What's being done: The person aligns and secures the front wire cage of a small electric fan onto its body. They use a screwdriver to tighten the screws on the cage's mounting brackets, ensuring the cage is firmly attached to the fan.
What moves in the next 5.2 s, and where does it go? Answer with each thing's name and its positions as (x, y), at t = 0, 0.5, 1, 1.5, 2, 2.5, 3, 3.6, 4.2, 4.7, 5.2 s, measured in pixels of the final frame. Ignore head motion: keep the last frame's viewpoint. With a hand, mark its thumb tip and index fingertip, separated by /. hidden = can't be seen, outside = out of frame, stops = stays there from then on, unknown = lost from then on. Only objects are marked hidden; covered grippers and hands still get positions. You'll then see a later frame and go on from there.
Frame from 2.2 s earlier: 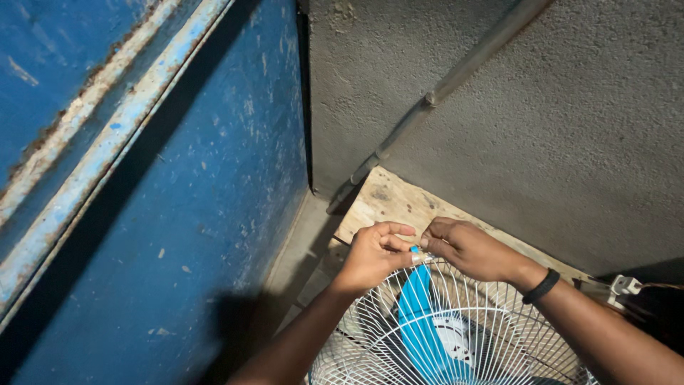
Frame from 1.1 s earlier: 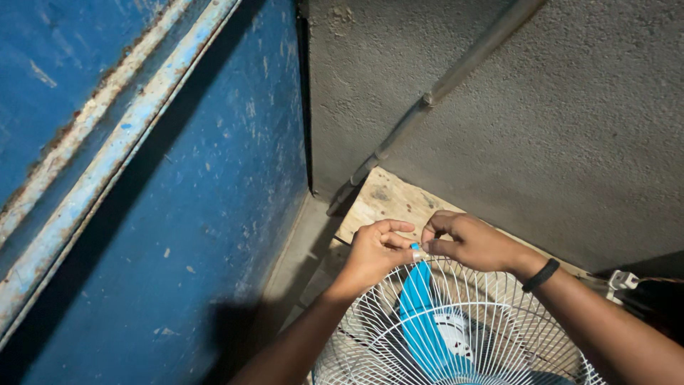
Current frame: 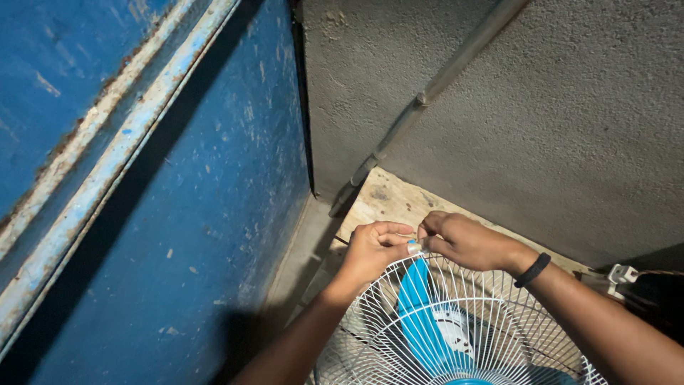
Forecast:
left hand: (414, 249)/(412, 232) (414, 250)/(413, 230) (415, 250)/(412, 230) (413, 254)/(415, 231) (414, 254)/(412, 226) (414, 254)/(410, 220) (415, 254)/(411, 220) stops

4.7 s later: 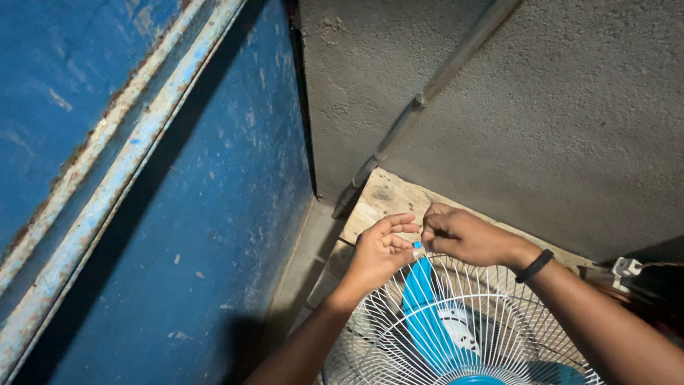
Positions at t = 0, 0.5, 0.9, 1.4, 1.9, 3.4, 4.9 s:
blue fan with white wire cage: (462, 336) (462, 336) (462, 344) (465, 374) outside (435, 316) (484, 336)
left hand: (417, 254)/(412, 217) (416, 255)/(414, 216) (416, 255)/(412, 215) (417, 266)/(417, 227) (449, 311)/(446, 255) (342, 230)/(341, 214) outside/(572, 323)
right hand: (429, 247)/(431, 242) (428, 245)/(429, 242) (427, 247)/(429, 242) (447, 240)/(448, 223) outside (578, 329)/(549, 321) (516, 366)/(502, 336)

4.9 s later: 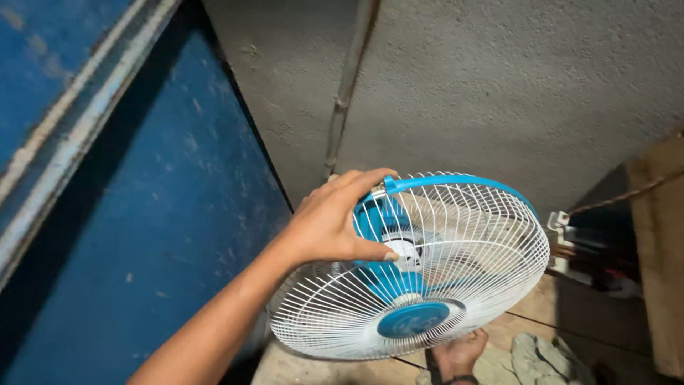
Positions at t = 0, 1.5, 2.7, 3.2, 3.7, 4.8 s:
blue fan with white wire cage: (411, 265) (431, 308) (432, 295) (425, 339) stops
small metal clamp screw: (378, 185) (433, 236) (439, 247) (435, 246) (430, 248) (454, 242)
left hand: (390, 257)/(393, 172) (423, 310)/(435, 214) (416, 318)/(440, 236) (414, 319)/(437, 228) (412, 322)/(429, 230) (430, 307)/(455, 226)
right hand: (476, 318)/(461, 296) (555, 368)/(521, 334) (533, 344)/(512, 320) (591, 347)/(600, 334) (473, 262)/(467, 246) (538, 319)/(537, 296)

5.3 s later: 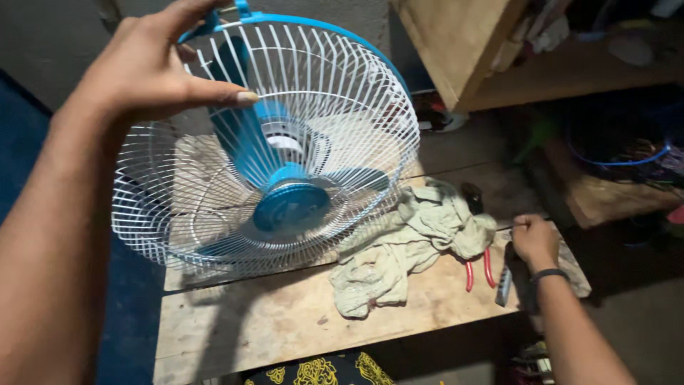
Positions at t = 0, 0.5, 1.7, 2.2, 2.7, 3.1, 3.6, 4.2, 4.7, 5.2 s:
blue fan with white wire cage: (273, 150) (271, 149) (284, 152) (282, 157) (282, 151) (287, 138) (306, 124) (308, 108) stops
small metal clamp screw: (227, 9) (214, 13) (239, 18) (234, 18) (219, 34) (206, 37) (190, 49) (168, 36) (171, 28) (163, 26)
pale green rag: (408, 244) (408, 244) (435, 231) (475, 196) (480, 191) stops
blue-handled screwdriver: hidden hidden hidden (417, 240) (417, 214) (476, 166) (307, 24) outside outside outside
left hand: (244, 107)/outside (234, 105)/(212, 1) (258, 112)/(216, 15) (254, 114)/(223, 8) (248, 132)/(213, 16) (237, 136)/(199, 19) (223, 144)/(188, 27) (208, 144)/(178, 37) (204, 143)/(179, 40) (201, 142)/(171, 31)
right hand: (513, 222)/(516, 218) (458, 212)/(471, 208) (404, 231)/(398, 224) (437, 212)/(448, 199) (412, 238)/(422, 227) (465, 174)/(472, 171) (337, 56)/(302, 14) (301, 29)/(268, 2) (304, 34)/(266, 0) (296, 29)/outside

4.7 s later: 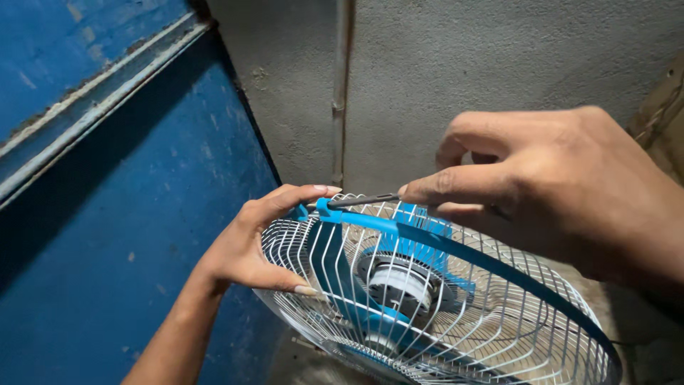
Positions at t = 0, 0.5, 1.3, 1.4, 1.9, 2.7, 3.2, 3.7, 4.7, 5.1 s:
blue fan with white wire cage: (427, 297) (422, 294) (412, 309) (411, 311) (411, 313) (404, 320) (387, 319) (374, 312) (377, 303) (377, 299)
small metal clamp screw: (312, 206) (307, 202) (335, 204) (335, 204) (335, 203) (355, 197) (383, 186) (399, 177) (394, 168) (382, 168)
blue-handled screwdriver: (401, 198) (398, 195) (437, 202) (436, 201) (438, 205) (459, 208) (486, 204) (498, 204) (518, 169) (496, 173)
left hand: (305, 293)/(326, 191) (304, 290)/(323, 183) (322, 295)/(346, 183) (323, 294)/(346, 183) (325, 292)/(345, 182) (334, 293)/(358, 181) (349, 284)/(374, 178) (354, 278)/(379, 179) (343, 284)/(372, 177) (342, 283)/(370, 172)
right hand: (439, 237)/(410, 194) (432, 227)/(390, 176) (450, 226)/(440, 165) (454, 220)/(462, 181) (460, 228)/(473, 189) (479, 235)/(488, 185) (514, 227)/(519, 179) (524, 229)/(523, 184) (579, 190)/(552, 151) (538, 190)/(530, 160)

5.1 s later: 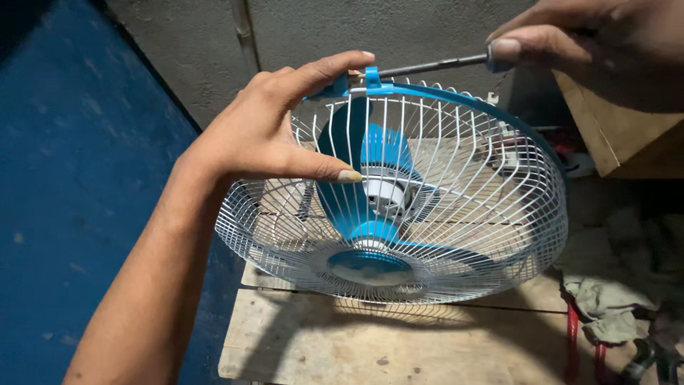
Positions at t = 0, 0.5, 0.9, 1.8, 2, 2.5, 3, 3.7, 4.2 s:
blue fan with white wire cage: (391, 197) (393, 200) (392, 202) (393, 209) stops
small metal clamp screw: (358, 76) (360, 87) (366, 91) (374, 94) (374, 97) (376, 97) (372, 96) stops
blue-handled screwdriver: (483, 59) (483, 76) (485, 85) (493, 79) (480, 86) (487, 87) (484, 89) (481, 93) (477, 87)
left hand: (350, 190)/(368, 58) (346, 192)/(363, 67) (348, 196)/(366, 70) (354, 200)/(369, 75) (354, 203)/(369, 75) (354, 202)/(368, 79) (354, 202)/(367, 77) (353, 200)/(368, 74) (352, 201)/(365, 79)
right hand: (522, 71)/(510, 44) (509, 86)/(495, 59) (510, 88)/(498, 72) (517, 92)/(517, 77) (513, 76)/(509, 58) (518, 95)/(512, 69) (510, 97)/(502, 76) (501, 118)/(489, 65) (503, 96)/(504, 83)

